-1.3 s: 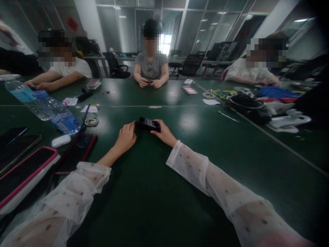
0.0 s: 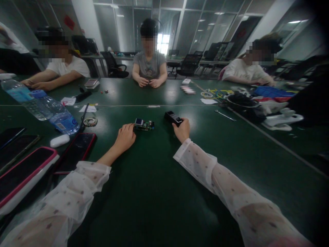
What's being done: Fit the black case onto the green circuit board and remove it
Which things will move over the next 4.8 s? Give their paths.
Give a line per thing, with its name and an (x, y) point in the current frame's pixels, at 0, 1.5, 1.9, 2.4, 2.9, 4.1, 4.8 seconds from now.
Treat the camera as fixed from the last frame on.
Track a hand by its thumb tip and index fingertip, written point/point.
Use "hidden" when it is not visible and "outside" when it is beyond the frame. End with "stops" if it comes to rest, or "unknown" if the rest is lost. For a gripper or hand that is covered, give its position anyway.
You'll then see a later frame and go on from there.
black plastic case: (174, 119) (174, 119) (174, 117) (153, 117) (150, 123) stops
right hand: (174, 124)/(181, 118) (173, 123)/(181, 118) (175, 122)/(181, 118) (157, 124)/(161, 114) (154, 127)/(156, 117) (153, 130)/(153, 120) (152, 131)/(153, 120)

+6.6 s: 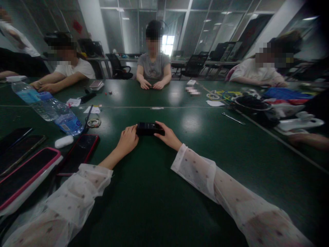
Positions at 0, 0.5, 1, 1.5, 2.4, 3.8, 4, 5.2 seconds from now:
black plastic case: (151, 129) (151, 129) (150, 129) (151, 129) (167, 117) (169, 122) (169, 122) (151, 126)
right hand: (156, 135)/(155, 122) (155, 135)/(155, 122) (155, 135)/(155, 123) (155, 135)/(155, 124) (167, 124)/(174, 117) (169, 128)/(176, 121) (169, 128)/(177, 121) (156, 132)/(157, 122)

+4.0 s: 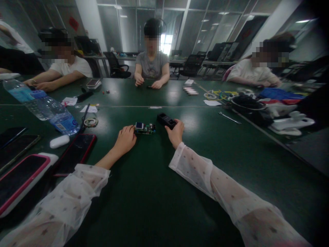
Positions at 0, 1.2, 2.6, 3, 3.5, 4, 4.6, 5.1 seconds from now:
black plastic case: (167, 121) (148, 125) (146, 129) (148, 128) (148, 127) (150, 126) (166, 117) (168, 121)
right hand: (167, 127)/(174, 120) (154, 131)/(154, 121) (153, 134)/(152, 123) (153, 134)/(152, 122) (153, 133)/(153, 122) (153, 132)/(154, 123) (166, 123)/(173, 117) (169, 125)/(175, 119)

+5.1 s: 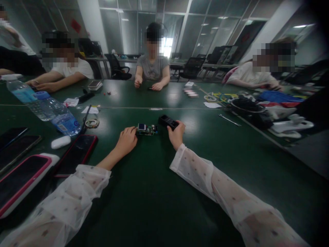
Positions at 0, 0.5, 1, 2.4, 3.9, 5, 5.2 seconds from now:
black plastic case: (169, 123) (169, 124) (168, 124) (149, 129) (150, 130) (169, 117) (172, 120)
right hand: (169, 127)/(176, 121) (168, 127)/(177, 120) (169, 129)/(175, 122) (154, 136)/(154, 124) (154, 136)/(155, 125) (168, 125)/(176, 118) (170, 127)/(178, 122)

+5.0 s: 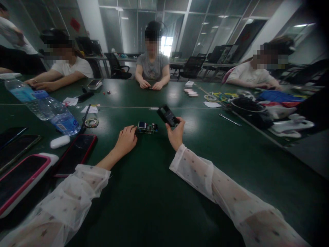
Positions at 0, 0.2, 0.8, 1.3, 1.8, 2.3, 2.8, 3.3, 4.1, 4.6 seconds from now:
black plastic case: (169, 117) (171, 120) (169, 123) (169, 123) (166, 119) (150, 123) (150, 126) (150, 128) stops
right hand: (168, 124)/(176, 118) (170, 126)/(178, 121) (168, 127)/(177, 120) (167, 127)/(175, 121) (167, 125)/(173, 119) (156, 130)/(156, 119) (155, 132)/(156, 119) (153, 133)/(155, 120) (154, 134)/(152, 123) (154, 134)/(152, 123)

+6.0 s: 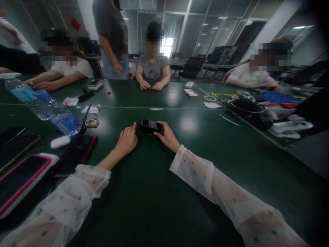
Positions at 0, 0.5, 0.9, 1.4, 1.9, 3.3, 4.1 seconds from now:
black plastic case: (152, 127) (164, 116) (171, 122) (171, 123) (170, 123) (147, 129) (150, 129)
right hand: (155, 133)/(157, 123) (165, 125)/(172, 117) (170, 127)/(177, 122) (168, 127)/(178, 121) (169, 128)/(176, 122) (157, 130)/(156, 123) (154, 135)/(154, 124)

